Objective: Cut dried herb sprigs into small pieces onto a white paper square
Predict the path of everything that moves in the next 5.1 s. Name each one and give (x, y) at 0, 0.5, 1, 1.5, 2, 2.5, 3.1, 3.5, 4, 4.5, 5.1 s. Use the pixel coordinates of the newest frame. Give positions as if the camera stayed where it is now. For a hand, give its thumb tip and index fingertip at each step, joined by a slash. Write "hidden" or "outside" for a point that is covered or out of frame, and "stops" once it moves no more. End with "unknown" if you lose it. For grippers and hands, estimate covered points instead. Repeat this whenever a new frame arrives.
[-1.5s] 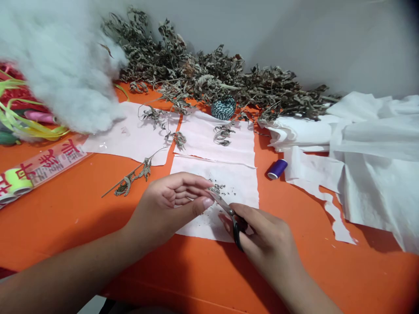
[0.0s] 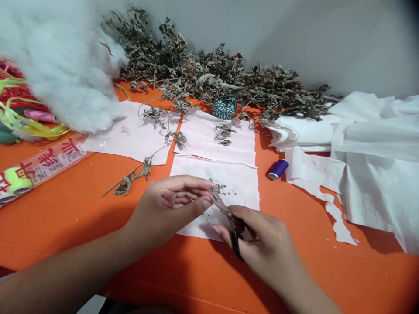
black-handled scissors: (230, 215) (229, 216) (230, 215) (228, 215) (232, 211) (228, 215) (231, 212) (229, 214) (229, 214) (236, 207) (239, 208)
left hand: (215, 200)/(215, 189) (214, 202)/(214, 189) (215, 203)/(213, 189) (214, 202)/(210, 188) (215, 199)/(208, 185) (215, 199)/(208, 185) (215, 200)/(208, 188) (214, 196)/(207, 183) (215, 200)/(208, 187) (206, 208)/(214, 205) (208, 214)/(215, 221)
right hand: (220, 225)/(226, 221) (220, 223)/(225, 222) (220, 225)/(226, 223) (220, 222)/(226, 224) (222, 220)/(227, 217) (219, 223)/(226, 222) (225, 219)/(227, 223) (219, 223)/(224, 217) (225, 220)/(227, 224) (253, 217)/(238, 210) (261, 219)/(246, 210)

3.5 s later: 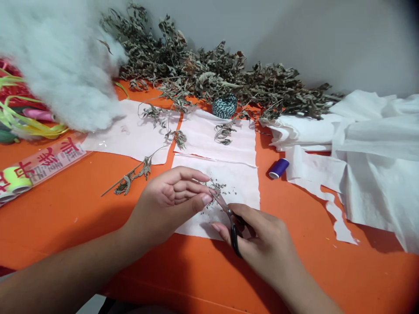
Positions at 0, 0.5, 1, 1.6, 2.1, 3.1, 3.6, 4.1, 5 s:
black-handled scissors: (229, 213) (229, 213) (236, 206) (240, 208) (244, 201) (240, 203) (239, 210) (232, 214) (250, 220)
small dried herb sprig: (209, 192) (209, 194) hidden hidden hidden hidden (209, 194) (205, 202) hidden
left hand: (215, 195)/(207, 182) (216, 199)/(209, 186) (206, 208)/(214, 204) (208, 214)/(215, 220) (211, 212)/(219, 211) (212, 211)/(221, 215) (209, 194)/(210, 176) (210, 202)/(217, 181) (202, 209)/(231, 188)
right hand: (219, 223)/(225, 216) (225, 219)/(228, 224) (254, 216)/(239, 209) (261, 219)/(246, 209) (260, 214)/(250, 207) (257, 217)/(248, 208) (231, 220)/(237, 211) (225, 224)/(228, 218) (252, 243)/(237, 242)

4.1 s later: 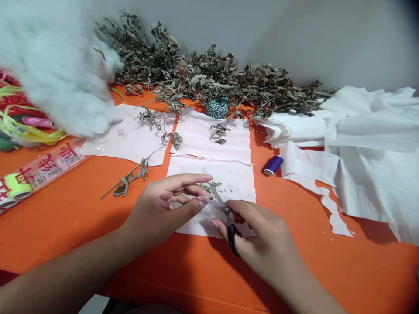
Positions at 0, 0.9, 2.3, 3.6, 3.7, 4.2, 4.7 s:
black-handled scissors: (227, 211) (242, 214) (225, 217) (225, 218) (225, 218) (229, 212) (226, 214)
left hand: (204, 200)/(211, 179) (198, 207)/(225, 185) (214, 209)/(216, 186) (213, 211)/(217, 194) (213, 209)/(215, 193) (211, 199)/(209, 186) (213, 205)/(215, 189)
right hand: (221, 221)/(224, 215) (243, 236)/(231, 237) (218, 224)/(221, 221) (220, 224)/(222, 224) (220, 223)/(221, 223) (221, 220)/(224, 218) (220, 222)/(222, 220)

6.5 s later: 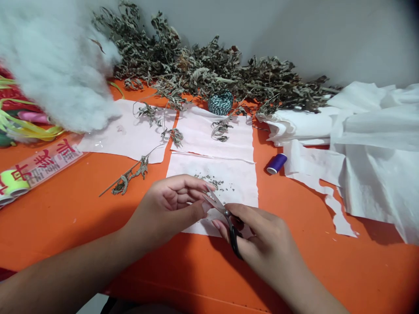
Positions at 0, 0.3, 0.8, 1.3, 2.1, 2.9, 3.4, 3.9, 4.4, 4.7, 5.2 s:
small dried herb sprig: (203, 201) (204, 199) (203, 199) (203, 196) (204, 195) (204, 193) (202, 193) stops
left hand: (213, 204)/(213, 191) (213, 201)/(213, 190) (214, 201)/(212, 191) (211, 198)/(208, 185) (214, 198)/(209, 186) (212, 198)/(207, 184) (210, 197)/(209, 179) (212, 197)/(208, 184) (211, 195)/(207, 183) stops

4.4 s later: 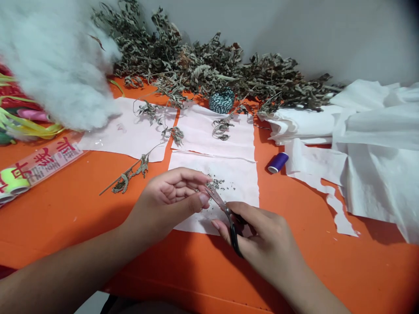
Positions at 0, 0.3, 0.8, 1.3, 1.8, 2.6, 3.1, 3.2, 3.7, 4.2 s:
black-handled scissors: (228, 212) (228, 212) (229, 210) (228, 210) (224, 207) (243, 210) (280, 181) (266, 181) (252, 198) (241, 206)
small dried herb sprig: (202, 192) (199, 190) (200, 191) hidden hidden hidden (210, 192) (225, 198) (219, 179) (219, 190)
left hand: (212, 194)/(208, 182) (210, 194)/(208, 183) (212, 193)/(207, 182) (211, 219)/(224, 231) (215, 226)/(228, 234) (225, 231)/(225, 225) (222, 198)/(209, 190) (240, 200)/(222, 189) (230, 181)/(214, 175) (235, 193)/(229, 169)
right hand: (219, 221)/(226, 221) (220, 220)/(226, 223) (224, 217)/(226, 220) (237, 215)/(230, 198) (243, 225)/(233, 203) (267, 227)/(266, 216) (279, 200)/(286, 187) (269, 198)/(273, 187) (249, 211)/(259, 208) (243, 224)/(252, 216)

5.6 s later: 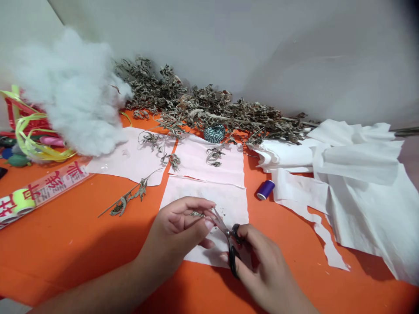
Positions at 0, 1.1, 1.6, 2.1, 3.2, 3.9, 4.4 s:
left hand: (214, 218)/(213, 208) (214, 214)/(207, 205) (214, 216)/(208, 208) (214, 215)/(205, 209) (209, 210)/(208, 222) (209, 211)/(207, 224) (209, 209)/(211, 218)
right hand: (231, 249)/(237, 248) (232, 245)/(240, 247) (232, 249)/(237, 244) (235, 248)/(239, 246) (229, 253)/(240, 262) (229, 254)/(241, 262) (234, 253)/(240, 256)

